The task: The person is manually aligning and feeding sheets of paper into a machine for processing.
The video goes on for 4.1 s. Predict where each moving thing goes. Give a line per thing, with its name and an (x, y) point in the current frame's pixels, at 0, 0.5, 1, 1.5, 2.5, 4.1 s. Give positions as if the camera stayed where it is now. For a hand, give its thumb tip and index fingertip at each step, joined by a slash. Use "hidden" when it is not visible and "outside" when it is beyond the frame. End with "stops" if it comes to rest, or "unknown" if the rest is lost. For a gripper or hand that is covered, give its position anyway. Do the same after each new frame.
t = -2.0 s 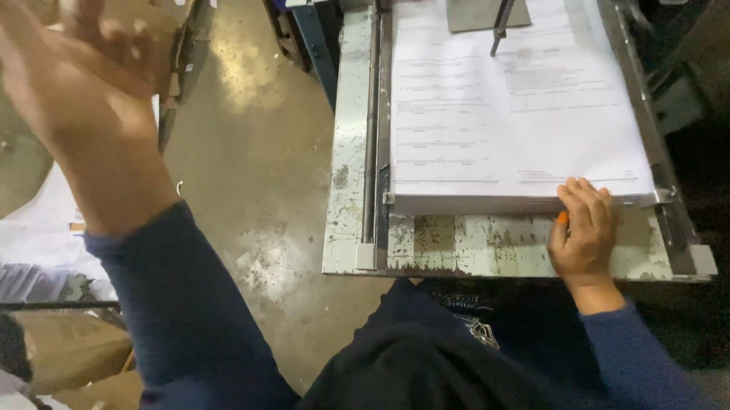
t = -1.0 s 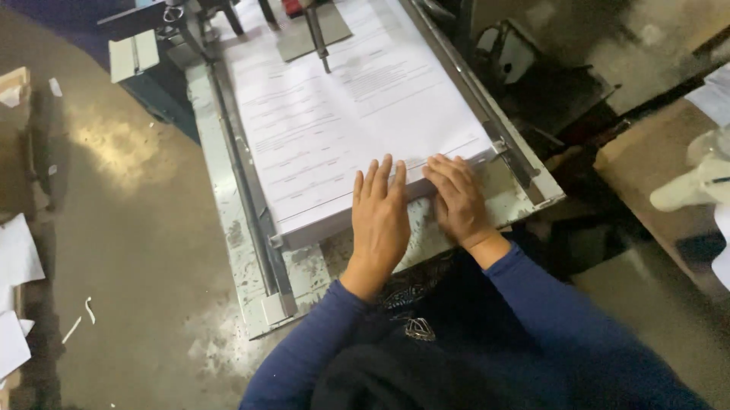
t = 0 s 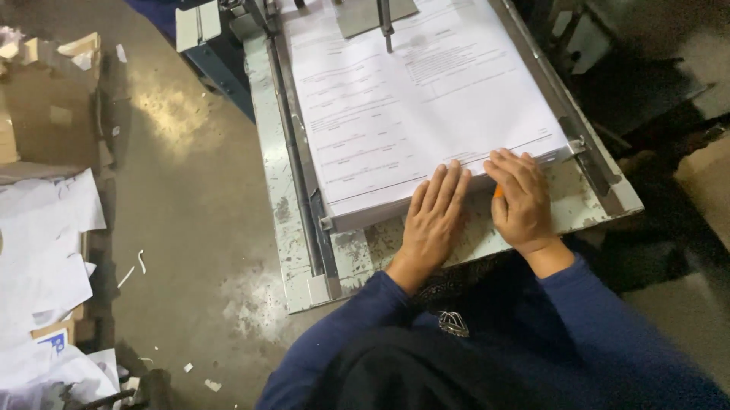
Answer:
left hand: (466, 214)/(467, 174) (462, 206)/(468, 174) (467, 212)/(469, 173) (463, 216)/(466, 173) (460, 222)/(466, 178) (452, 206)/(461, 176)
right hand: (503, 186)/(484, 164) (504, 186)/(482, 164) (504, 186)/(482, 163) (499, 187)/(481, 164) (339, 278)/(339, 287) (466, 68)/(449, 92)

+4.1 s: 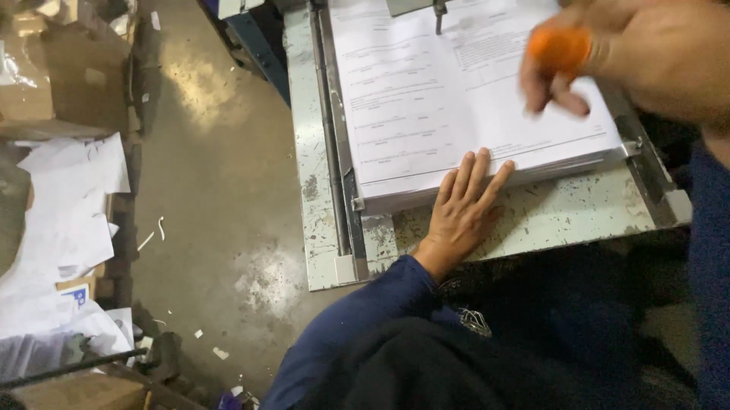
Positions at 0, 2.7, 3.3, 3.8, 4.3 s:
printed white paper sheets: (462, 85) (462, 85) (462, 85) (454, 93) (453, 97)
left hand: (491, 202)/(508, 171) (496, 210)/(506, 173) (482, 204)/(509, 171) (500, 200)/(516, 166) (507, 209)/(527, 175)
right hand: (547, 53)/(516, 79) (384, 77)/(355, 22) (613, 97)/(616, 72) (601, 137)/(636, 86) (580, 148)/(634, 90)

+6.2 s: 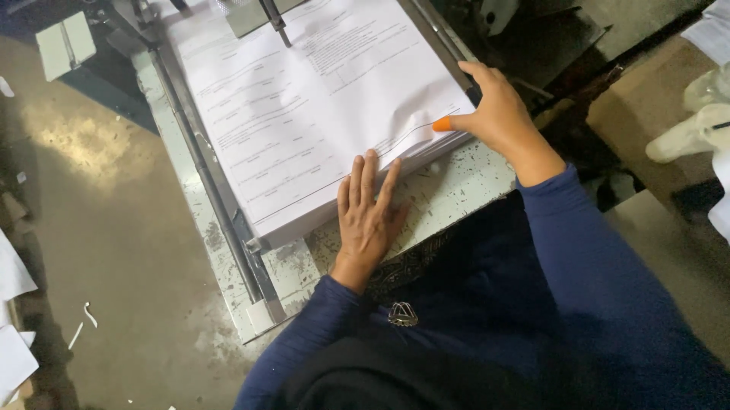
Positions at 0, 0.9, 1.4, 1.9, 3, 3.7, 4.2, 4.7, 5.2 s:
left hand: (406, 198)/(396, 162) (405, 198)/(393, 160) (405, 201)/(401, 163) (403, 201)/(395, 161) (402, 199)/(390, 162) (396, 193)/(392, 164) (386, 196)/(385, 161) stops
right hand: (438, 126)/(462, 62) (440, 122)/(462, 62) (436, 125)/(463, 63) (443, 125)/(461, 62) (437, 124)/(458, 63) (442, 126)/(462, 65) (426, 102)/(458, 44) outside outside/(227, 403)

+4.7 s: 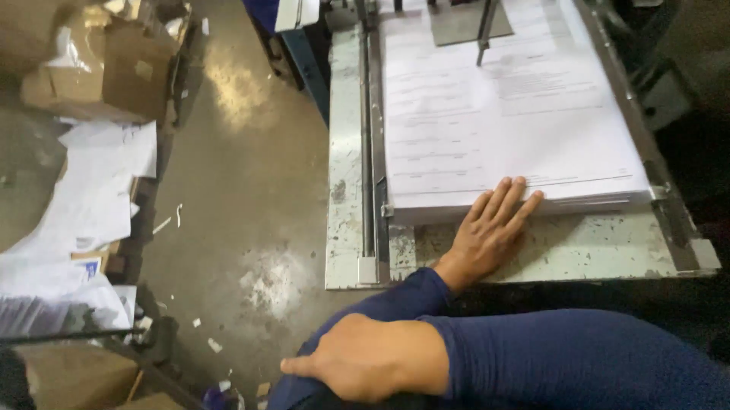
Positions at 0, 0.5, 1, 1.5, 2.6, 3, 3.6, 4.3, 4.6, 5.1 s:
printed white paper sheets: (504, 108) (504, 108) (504, 108) (504, 108) (494, 120) (496, 121) (505, 111) (507, 112) (506, 114) (494, 121)
left hand: (514, 225)/(539, 196) (512, 225)/(542, 198) (516, 228)/(542, 199) (522, 244)/(531, 210) (528, 236)/(549, 194) (526, 237)/(555, 198) (533, 232)/(548, 195) (531, 231)/(546, 193) (532, 232)/(554, 200) (528, 239)/(552, 199)
right hand: (333, 365)/(278, 354) (342, 353)/(315, 331) (353, 356)/(317, 335) (461, 231)/(446, 188) (609, 176)/(661, 138) (604, 178)/(661, 137) (609, 184)/(656, 133) (615, 183)/(658, 136) (605, 179)/(660, 138) (608, 182)/(662, 142)

